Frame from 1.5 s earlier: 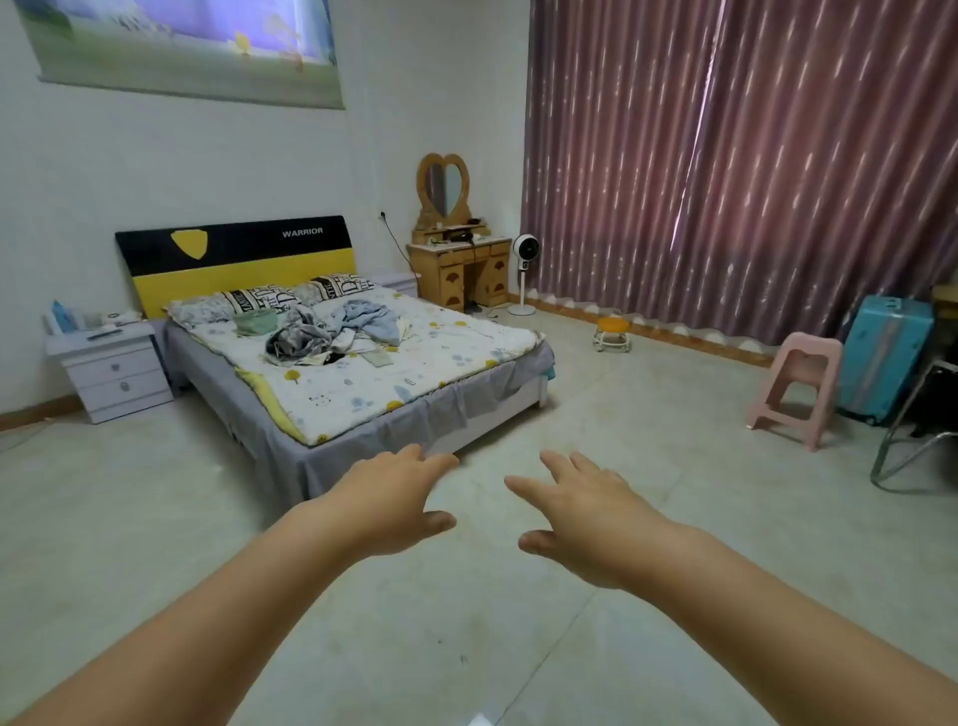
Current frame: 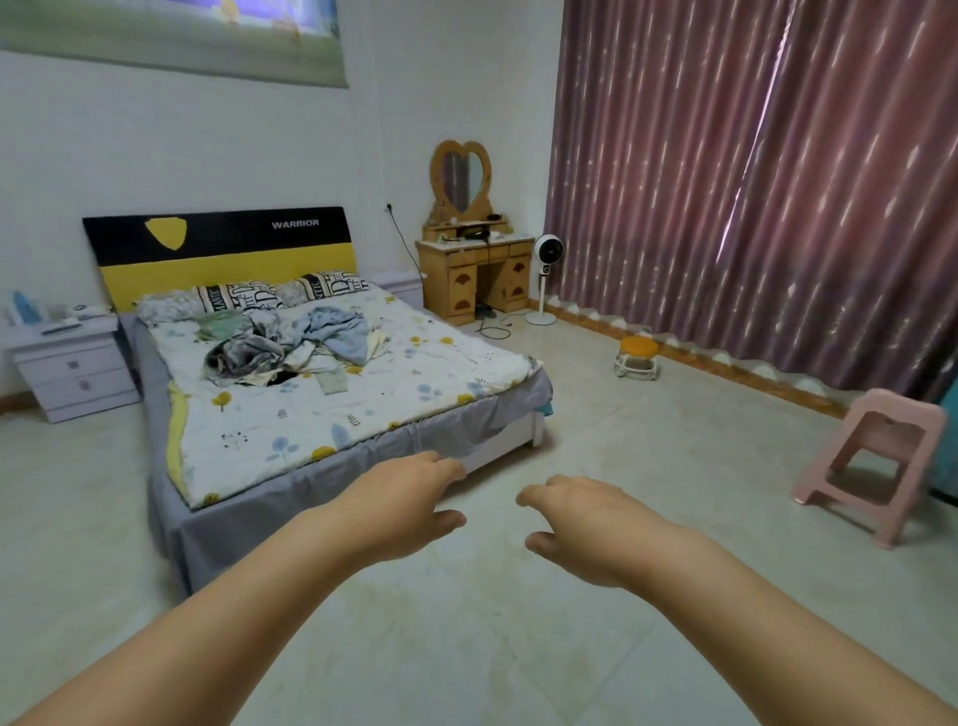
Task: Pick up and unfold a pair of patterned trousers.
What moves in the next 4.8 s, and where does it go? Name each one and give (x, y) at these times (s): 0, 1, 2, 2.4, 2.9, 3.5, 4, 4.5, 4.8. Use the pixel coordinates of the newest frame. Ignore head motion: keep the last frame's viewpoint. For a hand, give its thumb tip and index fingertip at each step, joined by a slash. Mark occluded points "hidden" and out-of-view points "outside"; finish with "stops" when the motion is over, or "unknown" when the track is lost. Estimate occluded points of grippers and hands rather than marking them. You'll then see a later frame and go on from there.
left hand: (473, 505)/(474, 458) (471, 377)/(460, 360) (497, 328)/(481, 315) (458, 307)/(448, 297) (436, 302)/(425, 293) (417, 290)/(405, 285) (364, 286)/(354, 281) (341, 289)/(333, 288) (332, 296)/(326, 297)
right hand: (522, 524)/(515, 488) (508, 374)/(495, 363) (517, 325)/(504, 317) (480, 302)/(470, 298) (450, 297)/(440, 297) (427, 287)/(417, 286) (377, 281)/(369, 279) (357, 284)/(354, 285) (351, 290)/(347, 292)

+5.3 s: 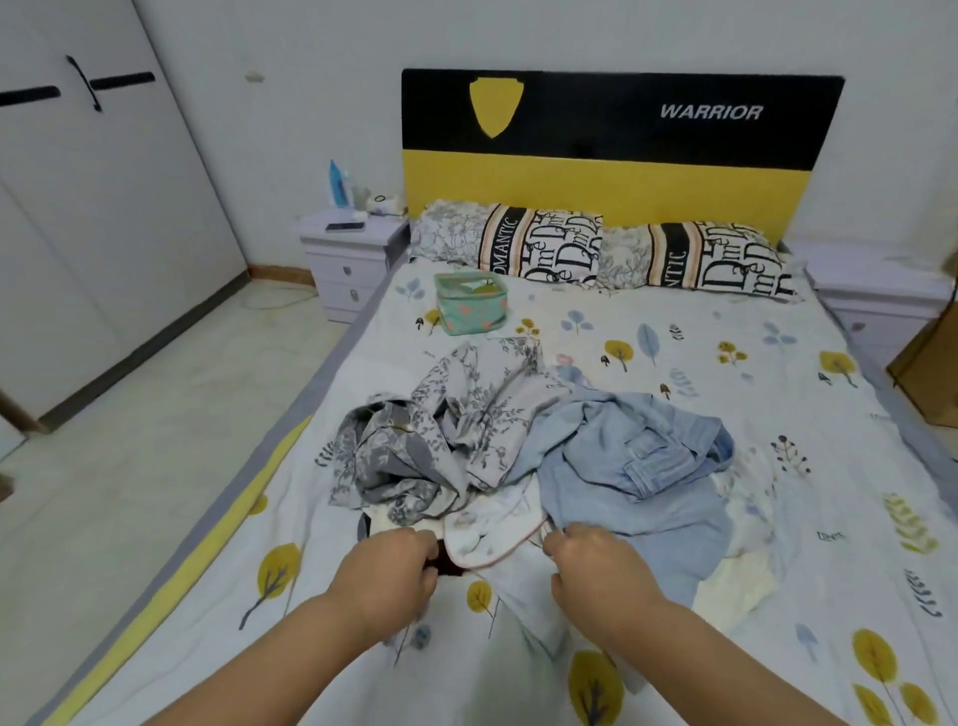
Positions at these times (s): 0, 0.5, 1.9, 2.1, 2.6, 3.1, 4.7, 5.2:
grey floral patterned trousers: (442, 428) (440, 433) (470, 501) (392, 519) (321, 616) (306, 667) hidden outside
left hand: (432, 554)/(433, 545) (398, 479)/(399, 449) (321, 346)/(329, 343) (221, 213)/(180, 184) outside outside unknown
right hand: (567, 563)/(552, 548) (449, 480)/(451, 431) (587, 378)/(574, 363) (556, 446)/(545, 427) (660, 428)/(593, 451) (770, 626)/(656, 529) unknown

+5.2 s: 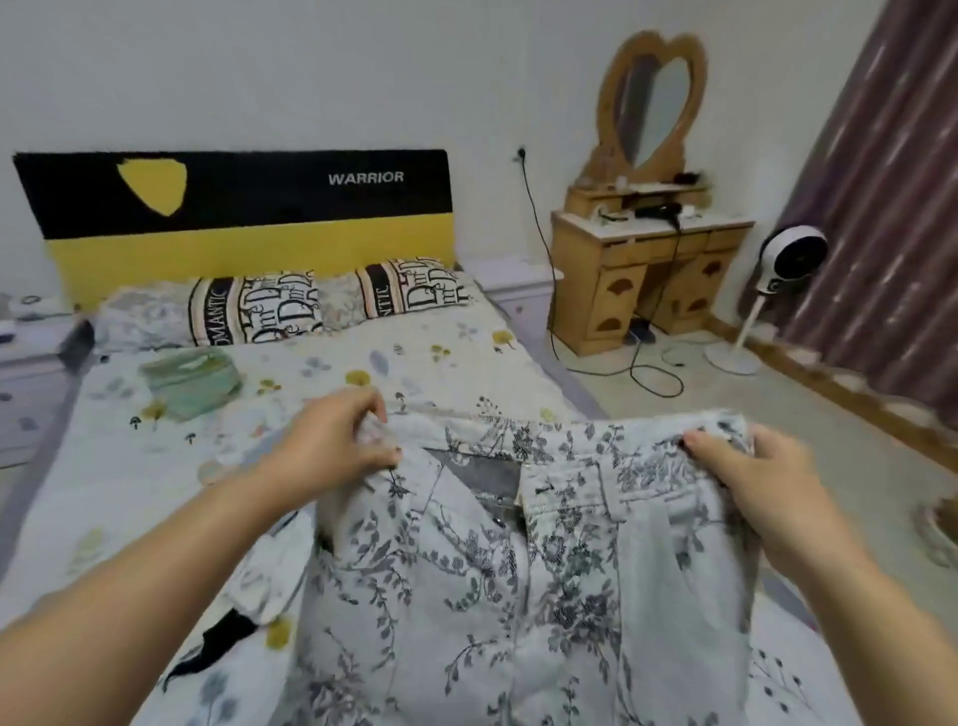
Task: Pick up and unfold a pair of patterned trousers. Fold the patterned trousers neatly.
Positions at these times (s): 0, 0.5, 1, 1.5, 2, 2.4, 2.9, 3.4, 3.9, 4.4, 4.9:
grey floral patterned trousers: (524, 591) (587, 584) (624, 596) (619, 612) (622, 608) (607, 598) (594, 620) (572, 642) (509, 666) (436, 707) (374, 706)
left hand: (407, 458)/(384, 434) (525, 496)/(525, 491) (564, 484)/(563, 473) (608, 557)/(594, 544) (607, 533)/(601, 512) (552, 495)/(548, 503) (578, 559)/(564, 528) (537, 580)/(534, 580) (341, 720)/(335, 703) outside outside
right hand: (679, 432)/(682, 445) (676, 556)/(680, 550) (715, 548)/(722, 542) (653, 563)/(649, 550) (627, 543)/(632, 540) (627, 527)/(635, 531) (606, 553)/(614, 529) (571, 565)/(564, 561) (440, 709)/(425, 677) outside/(307, 694) (356, 613)/(355, 626)

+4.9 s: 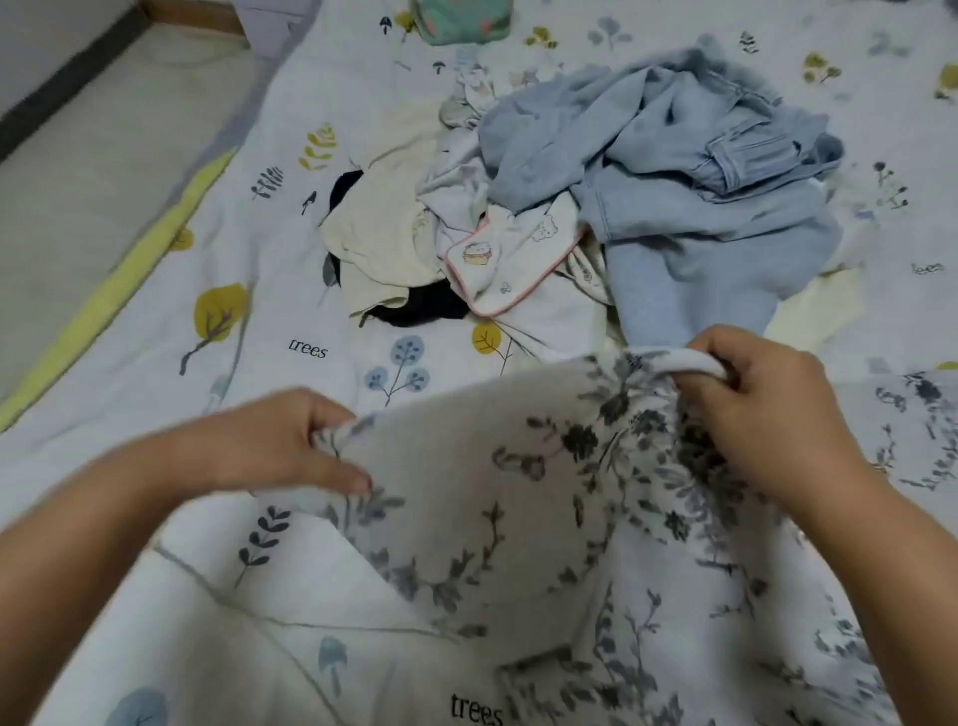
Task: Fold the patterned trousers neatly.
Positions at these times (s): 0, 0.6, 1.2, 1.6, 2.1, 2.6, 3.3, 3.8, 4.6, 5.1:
grey floral patterned trousers: (689, 539) (643, 509) (601, 510) (608, 523) (617, 531) (543, 476) (663, 499) (809, 602) outside (792, 660)
left hand: (375, 502)/(372, 481) (337, 423)/(296, 430) (303, 378)/(286, 388) (278, 529)/(274, 532) (266, 432)/(224, 418) (242, 341)/(216, 318) (459, 466)/(462, 452) (619, 718)/(634, 680) outside (549, 709)/(509, 632)
right hand: (673, 370)/(677, 388) (440, 548)/(472, 473) (393, 582)/(406, 547) (418, 665)/(432, 564) (496, 454)/(501, 421) (578, 307)/(588, 295) (544, 486)/(538, 476) outside outside outside

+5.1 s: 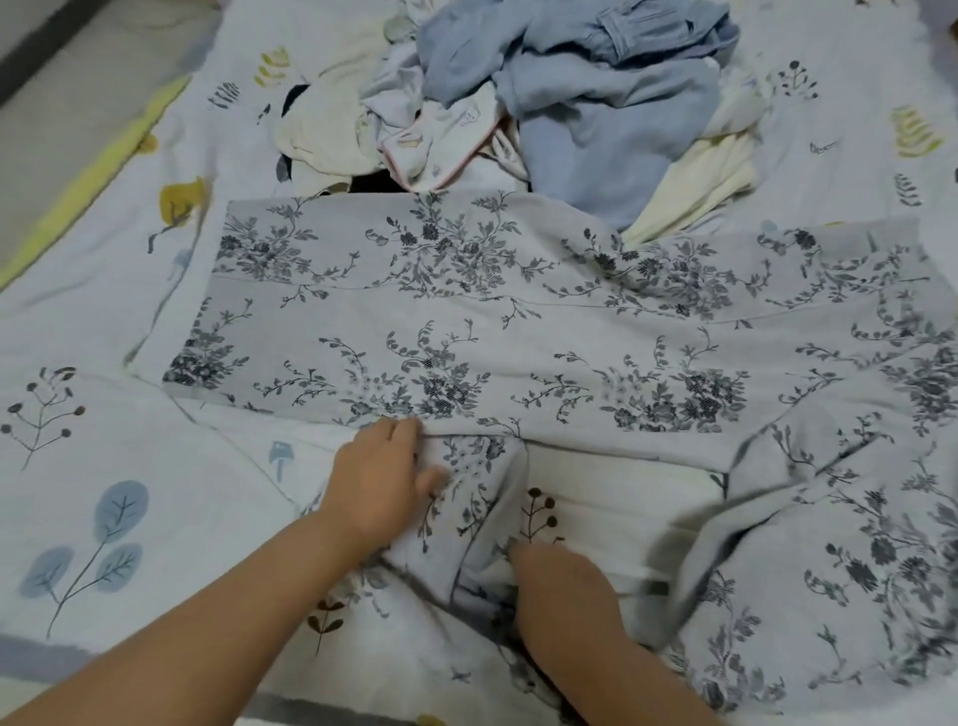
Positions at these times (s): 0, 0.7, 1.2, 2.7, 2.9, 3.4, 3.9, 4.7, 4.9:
grey floral patterned trousers: (644, 412) (520, 401) (490, 420) (509, 401) (529, 392) (631, 396) (652, 388) (705, 292) (656, 319)
left hand: (452, 464)/(426, 422) (163, 454)/(151, 478) (172, 400)/(171, 410) (470, 454)/(484, 443) (572, 455)/(577, 446) (796, 531)/(798, 512) (799, 549)/(784, 508) (709, 231)/(691, 243) (659, 259)/(645, 256)
right hand: (527, 566)/(508, 550) (411, 360)/(438, 321) (459, 341)/(463, 326) (533, 496)/(518, 460) (642, 500)/(615, 457) (928, 547)/(888, 458) (941, 523)/(920, 504) outside (899, 272)/(921, 271)

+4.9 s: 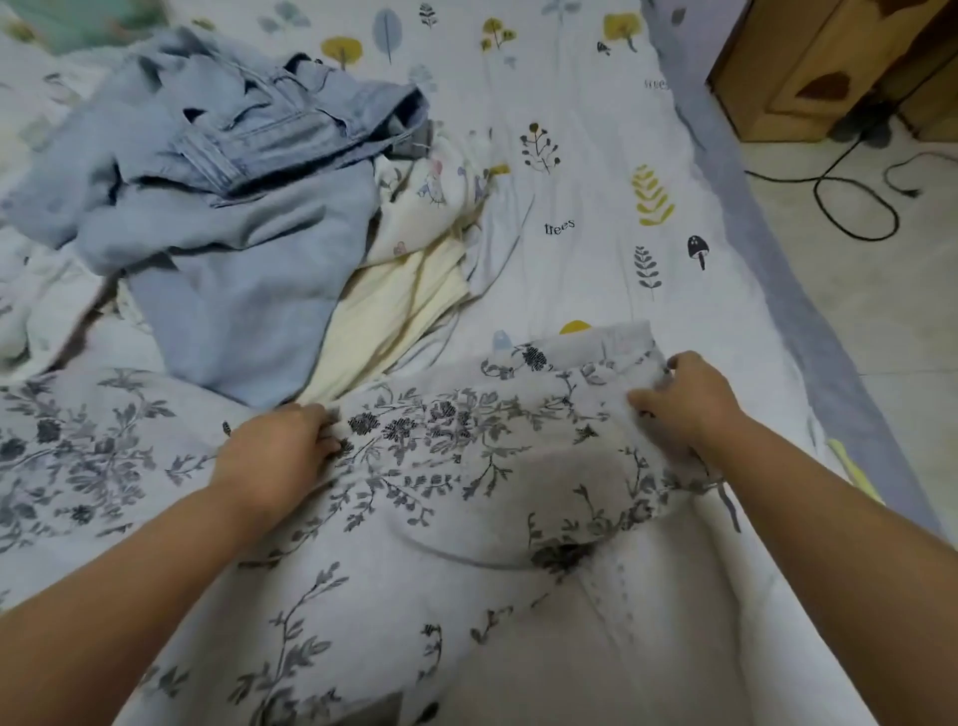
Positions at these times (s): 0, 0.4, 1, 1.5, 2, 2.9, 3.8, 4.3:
grey floral patterned trousers: (329, 524) (374, 511) (451, 526) (435, 533) (465, 527) (287, 557) (46, 579) (132, 557)
left hand: (335, 432)/(326, 424) (360, 415)/(349, 405) (481, 409)/(472, 403) (397, 398)/(405, 391) (486, 472)/(481, 413) (188, 582)/(202, 537) outside outside
right hand: (626, 391)/(654, 379) (624, 365)/(651, 373) (804, 401)/(841, 415) (694, 379)/(692, 379) (595, 454)/(601, 397) (347, 559)/(337, 535) (140, 432)/(119, 430) (155, 430)/(155, 367)

